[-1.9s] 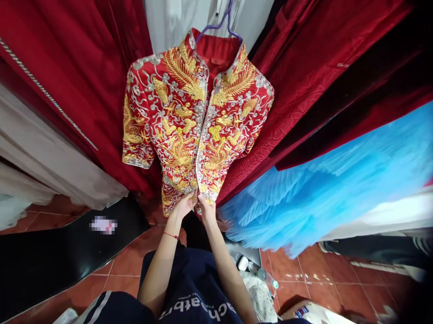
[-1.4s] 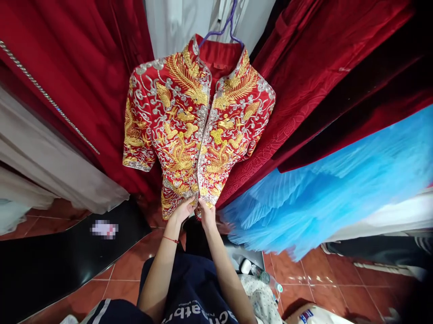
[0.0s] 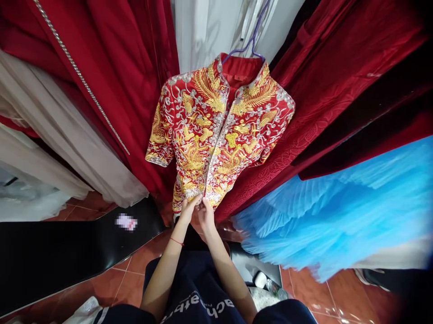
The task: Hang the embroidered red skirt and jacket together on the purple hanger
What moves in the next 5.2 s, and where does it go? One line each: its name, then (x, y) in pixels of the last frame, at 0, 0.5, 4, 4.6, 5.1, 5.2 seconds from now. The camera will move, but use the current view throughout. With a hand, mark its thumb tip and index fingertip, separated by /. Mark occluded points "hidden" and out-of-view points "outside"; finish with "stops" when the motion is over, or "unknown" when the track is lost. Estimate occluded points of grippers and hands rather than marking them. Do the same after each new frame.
right hand: (203, 198)/(201, 198) (198, 198)/(196, 203) (218, 141)/(213, 148) (223, 116)/(217, 125) (230, 97)/(222, 104) (230, 96)/(222, 103)

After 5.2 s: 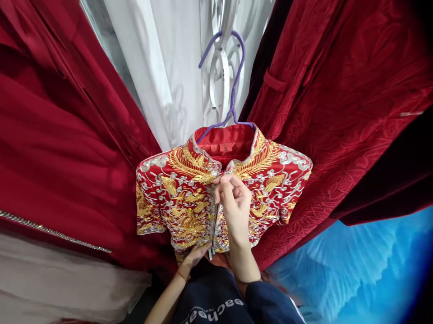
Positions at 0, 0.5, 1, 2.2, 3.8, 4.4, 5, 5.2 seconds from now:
red and gold embroidered jacket: (215, 191) (217, 190) (219, 195) (219, 202) (221, 201) (221, 204) (216, 198) (219, 198)
left hand: (210, 239)/(213, 238) (214, 253)/(215, 257) (132, 217)/(119, 199) (154, 200)/(145, 206) (121, 225)/(116, 212) (148, 165)/(143, 175) (152, 166)/(155, 163) (155, 165)/(151, 158)
right hand: (222, 176)/(214, 184) (222, 180)/(225, 197) (317, 187)/(334, 165) (312, 210)/(346, 233) (385, 253)/(382, 253) (296, 165)/(296, 160) (288, 157)/(293, 168) (290, 155)/(295, 169)

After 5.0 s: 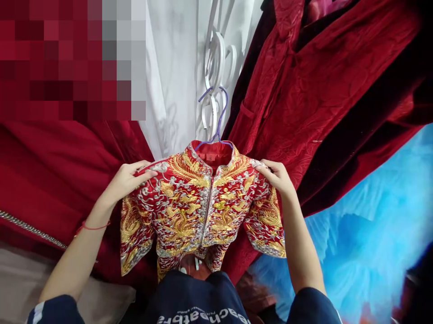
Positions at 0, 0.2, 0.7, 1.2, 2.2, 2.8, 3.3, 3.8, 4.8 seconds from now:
left hand: (155, 173)/(155, 170) (158, 172)/(151, 166) (195, 167)/(177, 164) (188, 173)/(172, 162) (163, 227)/(146, 221) (177, 235)/(167, 236) (204, 233)/(186, 225) (213, 220)/(194, 207) (201, 233)/(195, 222)
right hand: (256, 166)/(260, 175) (257, 166)/(262, 175) (228, 155)/(238, 164) (251, 175)/(262, 173) (242, 239)/(248, 227) (241, 224)/(246, 230) (228, 248)/(217, 247) (221, 202)/(217, 190) (228, 218)/(220, 205)

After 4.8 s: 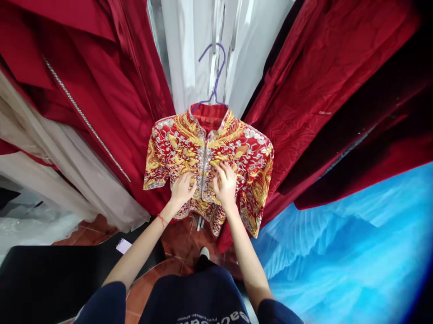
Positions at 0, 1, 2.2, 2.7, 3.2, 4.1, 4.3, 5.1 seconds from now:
red and gold embroidered jacket: (206, 162) (203, 159) (212, 162) (209, 163) (217, 164) (214, 157) (215, 160) (227, 167)
left hand: (195, 182)/(194, 175) (186, 202)/(189, 205) (195, 200)/(195, 202) (199, 204)/(195, 208) (182, 191)/(183, 199) (185, 140)/(165, 118) (178, 129)/(165, 117) (170, 113)/(163, 116)
right hand: (216, 175)/(213, 164) (203, 136)/(202, 143) (197, 199)/(197, 206) (197, 207)/(197, 214) (212, 211)/(209, 212) (244, 146)/(261, 132) (247, 143)/(255, 137) (262, 133)/(257, 140)

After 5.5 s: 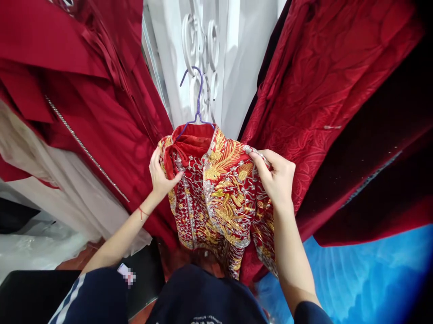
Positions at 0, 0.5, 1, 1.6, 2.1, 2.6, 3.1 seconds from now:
red and gold embroidered jacket: (227, 189) (230, 188) (235, 191) (305, 222) (326, 314) outside outside
red embroidered skirt: (194, 202) (194, 202) (194, 202) (199, 197) (189, 213) (177, 237) (167, 223)
left hand: (181, 166)/(161, 146) (157, 135)/(155, 139) (170, 148)/(169, 149) (167, 148)/(164, 146) (157, 149)/(153, 144) (153, 160)/(148, 145) (206, 293)/(180, 288)
right hand: (252, 154)/(250, 158) (252, 156)/(249, 157) (261, 151)/(258, 154) (379, 178)/(377, 205) outside outside (169, 310)/(173, 297)

